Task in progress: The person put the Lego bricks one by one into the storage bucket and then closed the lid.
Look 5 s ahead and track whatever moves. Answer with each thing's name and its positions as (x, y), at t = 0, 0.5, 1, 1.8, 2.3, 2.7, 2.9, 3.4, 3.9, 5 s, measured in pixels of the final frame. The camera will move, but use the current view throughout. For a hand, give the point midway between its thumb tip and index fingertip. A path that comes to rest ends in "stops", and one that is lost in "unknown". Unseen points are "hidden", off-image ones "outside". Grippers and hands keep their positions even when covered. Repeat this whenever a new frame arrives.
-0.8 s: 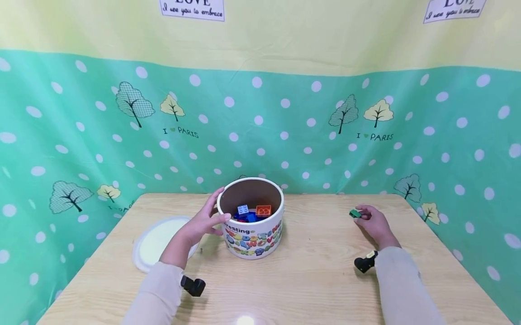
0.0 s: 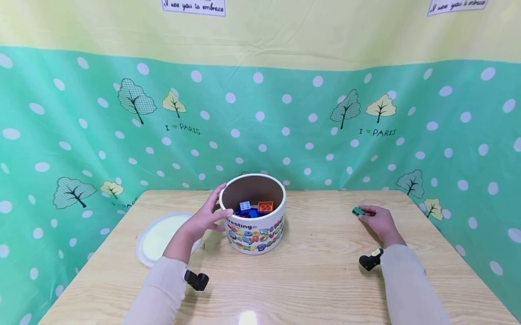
green Lego brick: (358, 211) (358, 210) (349, 207) (324, 198) (303, 191) (289, 186) (284, 184) (272, 174) (264, 178) (251, 209)
right hand: (359, 213) (358, 212) (350, 208) (324, 199) (304, 192) (288, 188) (283, 185) (270, 177) (263, 179) (265, 185)

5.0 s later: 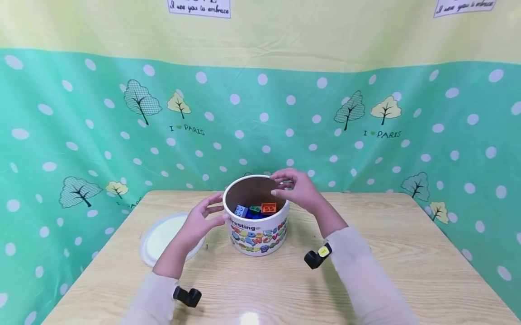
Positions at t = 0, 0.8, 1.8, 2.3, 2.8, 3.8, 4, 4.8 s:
left hand: (221, 206) (187, 227) (143, 245) (131, 248) (128, 248) (136, 251) stops
right hand: (268, 186) (267, 212) (211, 258) (198, 253) (195, 250) (199, 245) stops

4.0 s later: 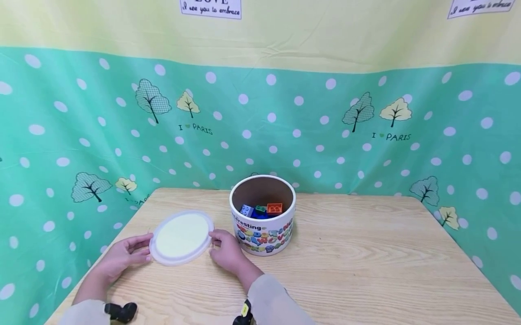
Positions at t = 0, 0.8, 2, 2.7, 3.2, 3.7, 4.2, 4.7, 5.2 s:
round white bucket lid: (182, 237) (182, 240) (173, 236) (177, 221) (187, 213) (204, 206) (225, 191) (237, 183) (249, 186)
left hand: (145, 248) (146, 248) (129, 243) (128, 227) (137, 214) (154, 202) (179, 193) (190, 188) (209, 191)
right hand: (204, 244) (207, 246) (198, 244) (207, 229) (221, 219) (242, 212) (265, 192) (278, 183) (284, 179)

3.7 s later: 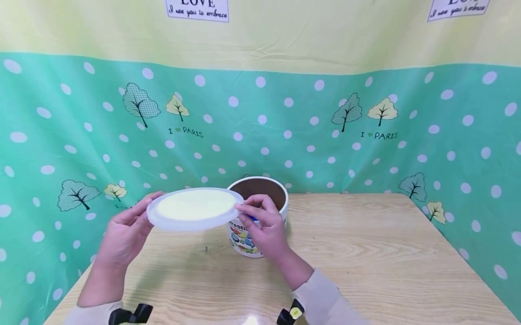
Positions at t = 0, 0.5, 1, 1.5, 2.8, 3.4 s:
round white bucket lid: (195, 209) (217, 193) (229, 184) (241, 188) (255, 198) (256, 199)
left hand: (145, 207) (170, 197) (181, 192) (201, 194) (222, 200) (229, 202)
right hand: (234, 214) (258, 193) (270, 184) (276, 180) (281, 195) (277, 200)

